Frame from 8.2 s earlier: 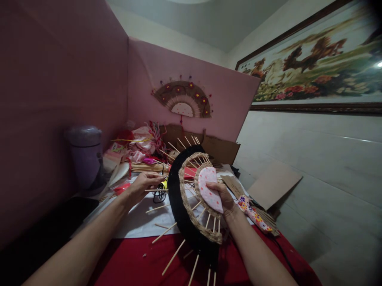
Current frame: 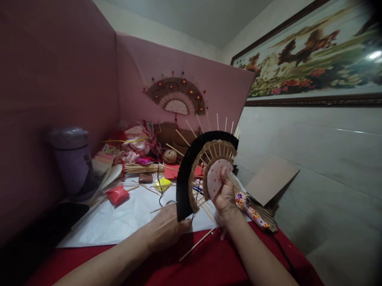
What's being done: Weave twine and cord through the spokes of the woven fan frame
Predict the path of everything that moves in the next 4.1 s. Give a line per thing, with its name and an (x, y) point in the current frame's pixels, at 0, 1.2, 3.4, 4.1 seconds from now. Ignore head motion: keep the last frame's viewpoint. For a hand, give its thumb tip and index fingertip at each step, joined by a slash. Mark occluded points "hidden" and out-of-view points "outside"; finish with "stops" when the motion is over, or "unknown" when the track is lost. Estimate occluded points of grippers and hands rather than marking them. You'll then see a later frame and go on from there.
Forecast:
woven semicircular fan frame: (204, 163) (217, 155) (172, 191) (155, 177)
black cord: (161, 195) (168, 205) (171, 203) (187, 198)
left hand: (188, 221)/(193, 222) (207, 201)/(208, 208) (152, 178)/(160, 178) (138, 170)/(141, 167)
right hand: (223, 167)/(215, 164) (230, 169)/(219, 165) (196, 180)/(194, 183) (188, 187)/(186, 190)

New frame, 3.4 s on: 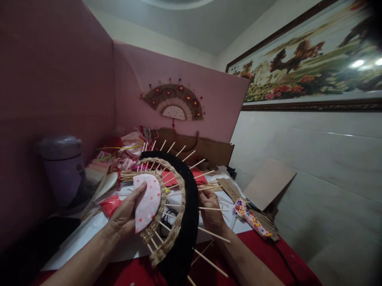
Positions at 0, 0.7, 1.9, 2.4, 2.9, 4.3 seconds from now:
woven semicircular fan frame: (170, 200) (153, 185) (142, 179) (144, 179) (141, 177) (135, 172)
black cord: (169, 214) (186, 209) (165, 232) (164, 232) (166, 232) (169, 226)
left hand: (150, 187)/(157, 187) (135, 179)/(138, 175) (124, 177)/(129, 173) (126, 178)/(132, 173) (120, 177)/(126, 173) (124, 176)/(131, 173)
right hand: (195, 189)/(193, 192) (187, 197)/(185, 199) (189, 197)/(186, 199) (181, 211)/(184, 212) (179, 209)/(176, 209) (192, 198)/(193, 204)

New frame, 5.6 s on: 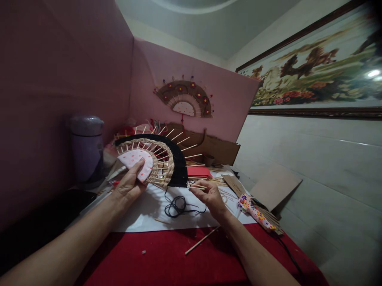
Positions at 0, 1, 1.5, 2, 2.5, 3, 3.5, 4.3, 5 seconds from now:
right hand: (190, 189)/(194, 193) (202, 190)/(202, 196) (189, 204)/(185, 203) (185, 206)/(179, 208) (185, 204)/(180, 208) (188, 190)/(186, 191) (201, 188)/(201, 189) (206, 189)/(204, 189) (192, 197)/(190, 199)

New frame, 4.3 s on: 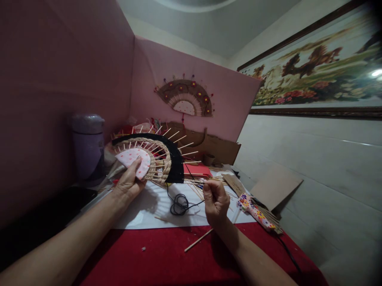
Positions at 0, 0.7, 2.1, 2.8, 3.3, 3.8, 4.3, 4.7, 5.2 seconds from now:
woven semicircular fan frame: (149, 154) (149, 154) (150, 155) (161, 158) (167, 160) stops
left hand: (143, 159)/(145, 156) (143, 159)/(145, 155) (144, 160)/(145, 155) (153, 164)/(154, 159) (161, 168)/(164, 166) (161, 168)/(165, 166) (158, 166)/(161, 163) stops
right hand: (205, 188)/(204, 187) (192, 195)/(189, 197) (202, 180)/(201, 184) (192, 187)/(192, 193) (193, 189)/(194, 195) (190, 189)/(196, 201) (192, 186)/(197, 201) (192, 185)/(195, 193) (200, 182)/(203, 182)

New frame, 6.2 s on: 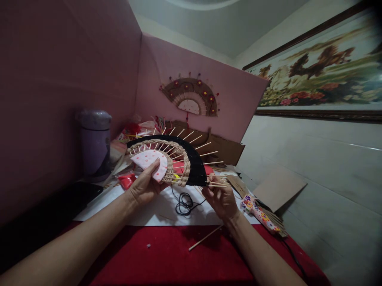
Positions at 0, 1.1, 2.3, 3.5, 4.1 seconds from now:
right hand: (210, 181)/(215, 184) (201, 183)/(200, 181) (210, 174)/(211, 179) stops

